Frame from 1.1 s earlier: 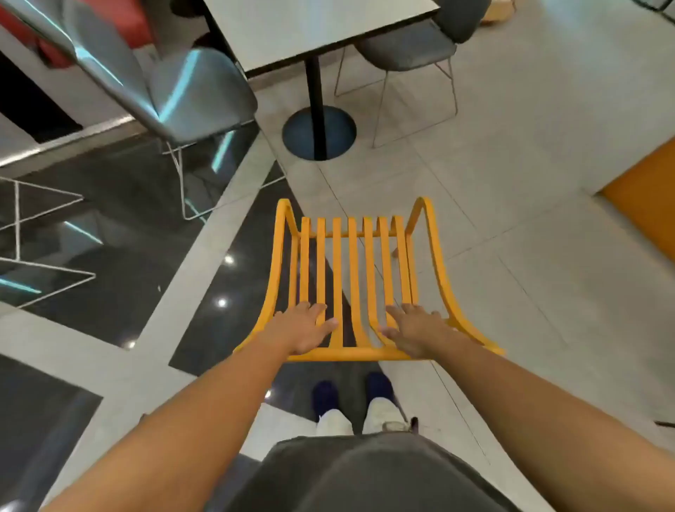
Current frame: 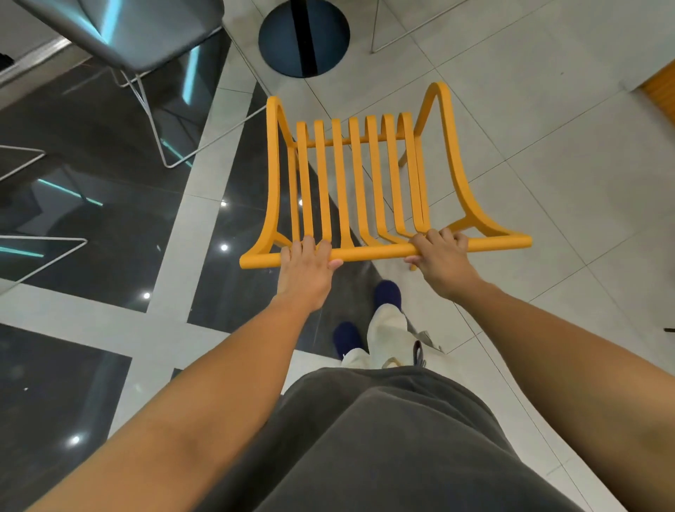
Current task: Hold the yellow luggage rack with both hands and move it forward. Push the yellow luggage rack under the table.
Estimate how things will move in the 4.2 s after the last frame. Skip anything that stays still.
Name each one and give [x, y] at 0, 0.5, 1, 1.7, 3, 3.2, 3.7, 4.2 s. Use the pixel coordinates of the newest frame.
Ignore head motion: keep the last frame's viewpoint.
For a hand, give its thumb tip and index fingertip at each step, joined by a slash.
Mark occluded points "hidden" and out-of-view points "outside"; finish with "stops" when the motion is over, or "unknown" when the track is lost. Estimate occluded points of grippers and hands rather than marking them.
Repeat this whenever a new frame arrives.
yellow slatted chair-like luggage rack: [361, 190] [353, 101] [338, 17] outside outside outside outside outside
left hand: [334, 257]/[320, 249] [325, 165]/[311, 166] [309, 79]/[295, 84] outside outside outside outside outside
right hand: [409, 254]/[413, 245] [395, 164]/[400, 158] [371, 70]/[377, 66] outside outside outside outside outside

